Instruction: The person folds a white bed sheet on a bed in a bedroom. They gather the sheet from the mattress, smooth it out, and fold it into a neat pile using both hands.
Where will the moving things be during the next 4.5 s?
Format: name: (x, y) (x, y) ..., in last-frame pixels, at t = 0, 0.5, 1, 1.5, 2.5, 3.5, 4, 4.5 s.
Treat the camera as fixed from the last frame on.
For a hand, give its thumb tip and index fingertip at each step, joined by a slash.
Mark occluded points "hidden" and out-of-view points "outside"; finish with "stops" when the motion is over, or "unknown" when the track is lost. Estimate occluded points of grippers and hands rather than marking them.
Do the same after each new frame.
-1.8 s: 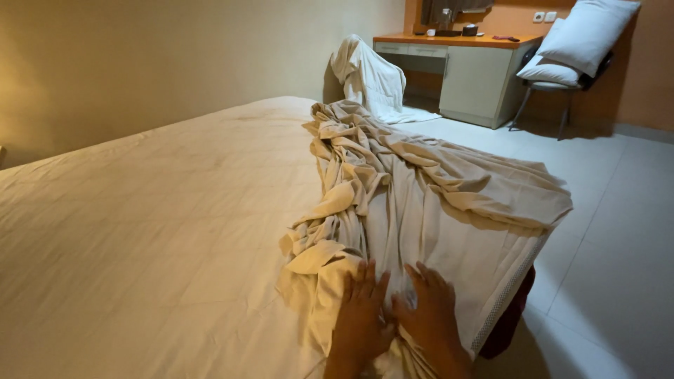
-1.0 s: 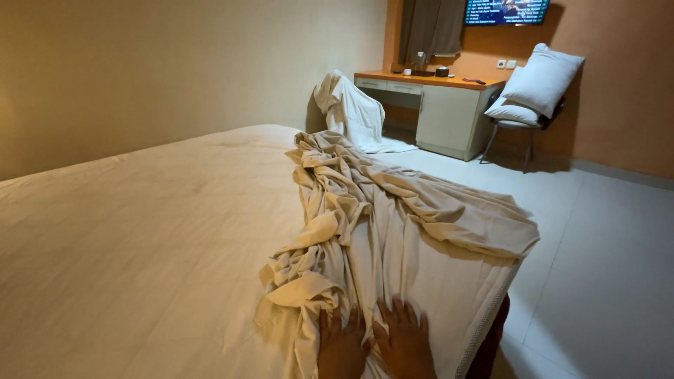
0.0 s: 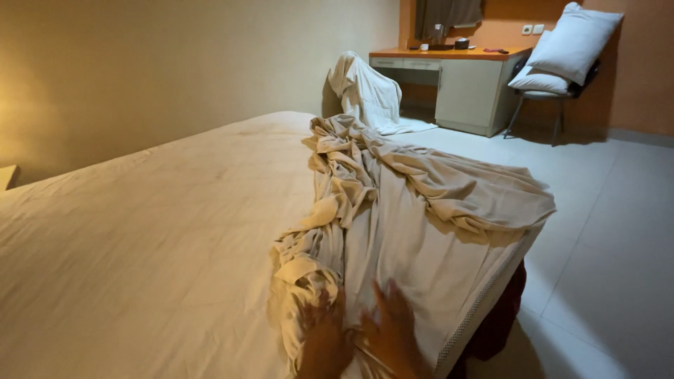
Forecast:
crumpled white bed sheet: (395, 223) (391, 224) (392, 226) (388, 229) (383, 229) (386, 239) (384, 233) (375, 235)
left hand: (355, 333)/(344, 294) (377, 323)/(367, 293) (359, 328)/(361, 299) (322, 352)/(331, 319) (354, 323)/(348, 302) (351, 368)/(344, 341) (318, 324)/(303, 287) (310, 328)/(291, 296)
right hand: (366, 316)/(376, 280) (384, 314)/(389, 279) (370, 334)/(383, 294) (339, 354)/(349, 313) (357, 308)/(357, 282) (356, 352)/(359, 318) (325, 316)/(332, 283) (313, 321)/(318, 287)

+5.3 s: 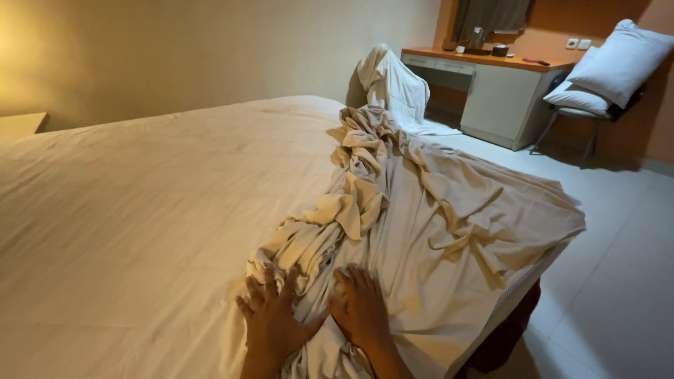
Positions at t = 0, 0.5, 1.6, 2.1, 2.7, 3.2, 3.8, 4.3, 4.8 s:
crumpled white bed sheet: (413, 227) (413, 226) (414, 223) (418, 221) (429, 227) (416, 244) (389, 246) (389, 233) (374, 239)
left hand: (328, 310)/(294, 269) (328, 310)/(298, 268) (325, 334)/(298, 285) (322, 333)/(297, 285) (312, 319)/(299, 301) (281, 338)/(264, 329) (241, 364)/(221, 334) (246, 335)/(214, 309) (246, 346)/(242, 321)
right hand: (330, 298)/(338, 269) (329, 301)/(342, 270) (335, 310)/(346, 273) (337, 313)/(341, 275) (332, 318)/(344, 279) (301, 335)/(315, 294) (266, 337)/(279, 290) (261, 323)/(273, 276) (275, 318)/(269, 282)

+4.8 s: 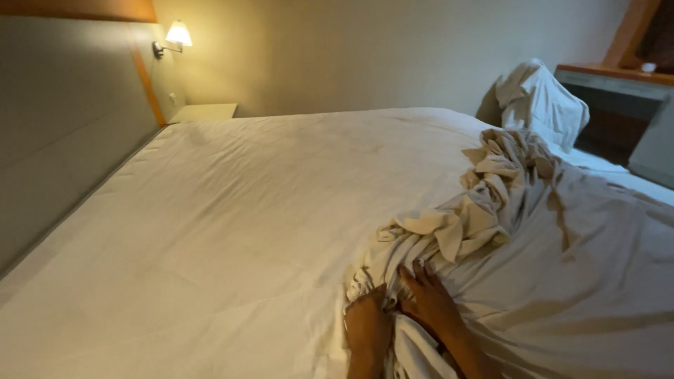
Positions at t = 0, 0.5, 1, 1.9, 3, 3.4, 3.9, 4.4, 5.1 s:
crumpled white bed sheet: (516, 251) (490, 256) (494, 262) (508, 256) (501, 272) (511, 262) (504, 261) (508, 273) (511, 275)
left hand: (385, 306)/(382, 286) (297, 327)/(306, 295) (312, 326)/(300, 293) (423, 329)/(415, 305) (306, 368)/(301, 339) (402, 342)/(384, 312) (411, 345)/(401, 324) (374, 373)/(383, 346) (372, 375)/(380, 352)
right hand: (401, 296)/(402, 264) (334, 325)/(334, 283) (349, 304)/(346, 272) (429, 320)/(429, 296) (324, 352)/(328, 327) (403, 316)/(406, 294) (416, 324)/(409, 308) (391, 340)/(386, 318) (386, 345)/(388, 318)

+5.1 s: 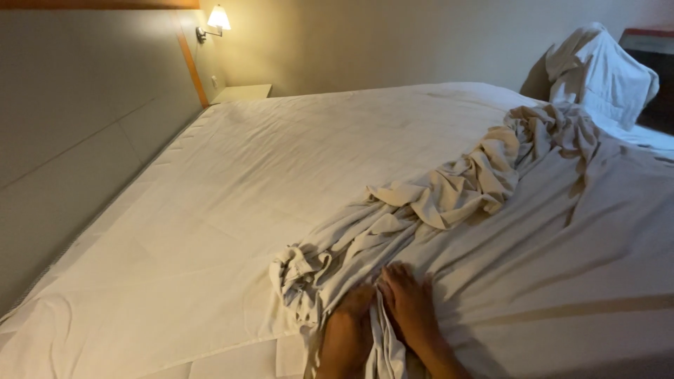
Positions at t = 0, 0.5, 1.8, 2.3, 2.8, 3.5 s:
crumpled white bed sheet: (495, 232) (490, 233) (508, 243) (500, 241) stops
left hand: (364, 304)/(373, 289) (416, 313)/(404, 279) (391, 333)/(401, 313) (438, 323)/(434, 283) (483, 329)/(480, 302) (490, 334)/(488, 308)
right hand: (383, 288)/(387, 268) (419, 300)/(422, 275) (432, 363)/(450, 318) (483, 301)/(501, 271) (498, 300)/(515, 272) (511, 320)/(530, 289)

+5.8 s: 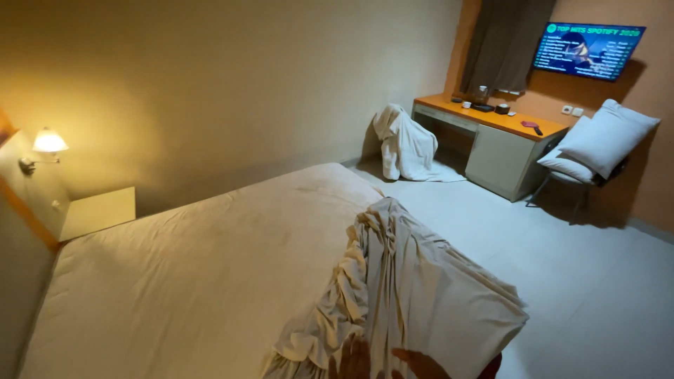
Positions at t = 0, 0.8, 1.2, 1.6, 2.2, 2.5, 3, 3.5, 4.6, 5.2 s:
left hand: (368, 353)/(361, 333) (414, 330)/(400, 307) (437, 314)/(425, 291) (439, 301)/(428, 278) (438, 283)/(420, 266) (462, 272)/(442, 260) (479, 264)/(458, 253) (488, 251)/(466, 241) (520, 226)/(497, 219) (523, 213)/(500, 206)

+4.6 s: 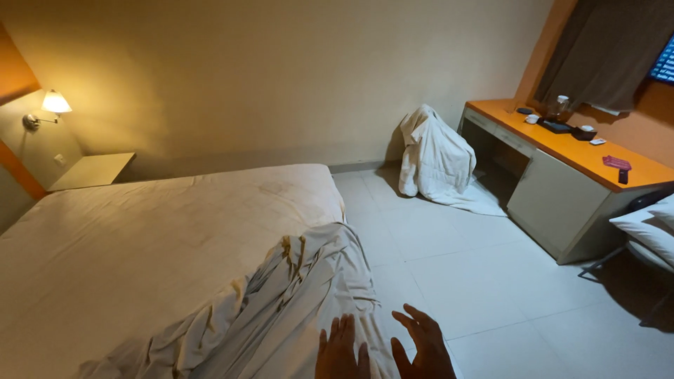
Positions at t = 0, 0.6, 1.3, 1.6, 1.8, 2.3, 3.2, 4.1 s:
left hand: (364, 343)/(347, 317) (379, 324)/(358, 299) (436, 298)/(413, 277) (427, 286)/(406, 266) (420, 283)/(400, 264) (414, 254)/(394, 241) (397, 226)/(376, 216) (357, 212)/(336, 213)
right hand: (396, 339)/(395, 311) (415, 314)/(414, 287) (457, 288)/(450, 264) (450, 278)/(442, 255) (446, 270)/(440, 248) (440, 236)/(434, 218) (409, 210)/(401, 193) (361, 196)/(350, 186)

